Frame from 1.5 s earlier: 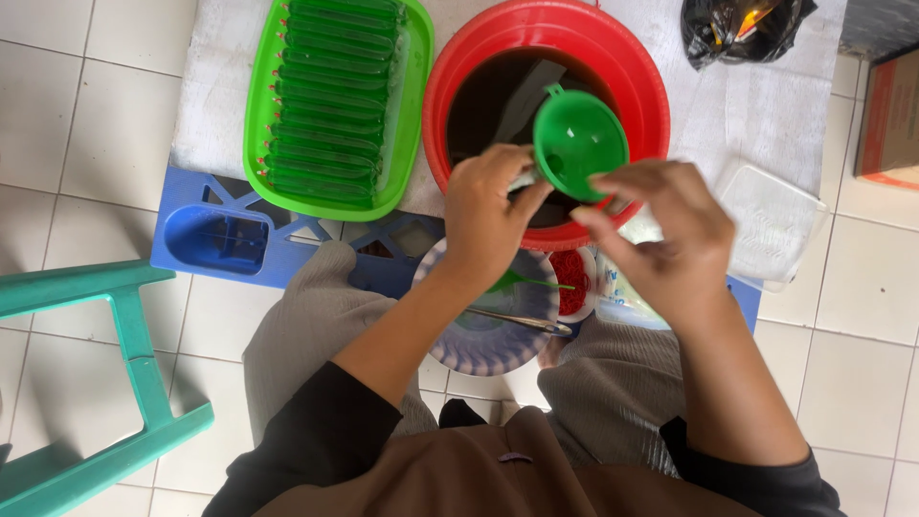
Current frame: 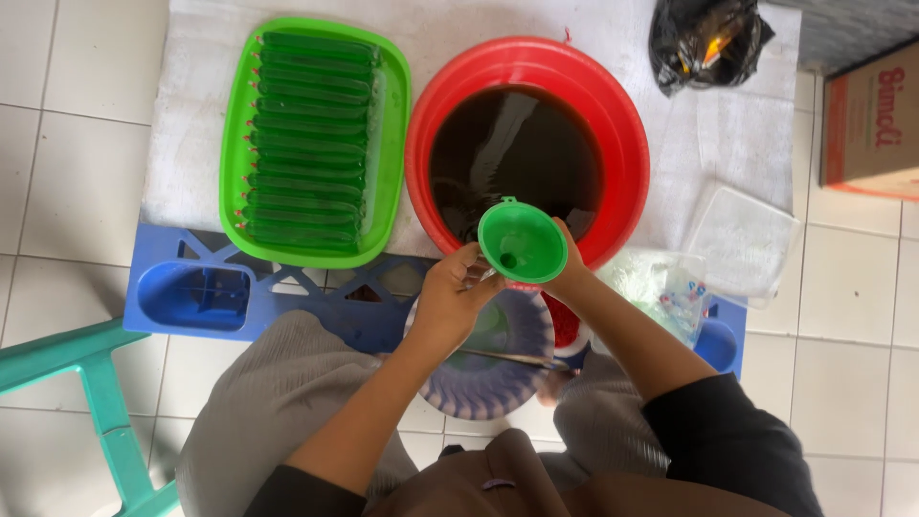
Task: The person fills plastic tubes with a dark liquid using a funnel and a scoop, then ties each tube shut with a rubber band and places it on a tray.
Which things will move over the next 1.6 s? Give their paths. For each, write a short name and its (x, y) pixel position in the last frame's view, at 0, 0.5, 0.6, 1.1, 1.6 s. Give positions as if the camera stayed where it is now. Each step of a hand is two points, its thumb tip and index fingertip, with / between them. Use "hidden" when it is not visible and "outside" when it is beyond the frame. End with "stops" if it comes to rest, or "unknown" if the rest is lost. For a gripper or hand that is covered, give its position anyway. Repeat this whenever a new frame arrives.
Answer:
green plastic funnel: (521, 241) (460, 182) (463, 185) (467, 191) (472, 190)
green plastic scoop: hidden (479, 130) (496, 119) (576, 177) (516, 247)
clear empty plastic tube: (481, 273) (430, 228) (432, 229) hidden hidden
left hand: (513, 272)/(508, 259) (476, 216)/(463, 200) (478, 218)/(465, 199) (480, 226)/(467, 204) (480, 226)/(467, 205)
right hand: (531, 240)/(533, 236) (507, 156)/(506, 147) (525, 139)/(526, 140) (601, 197)/(603, 193) (532, 258)/(539, 255)

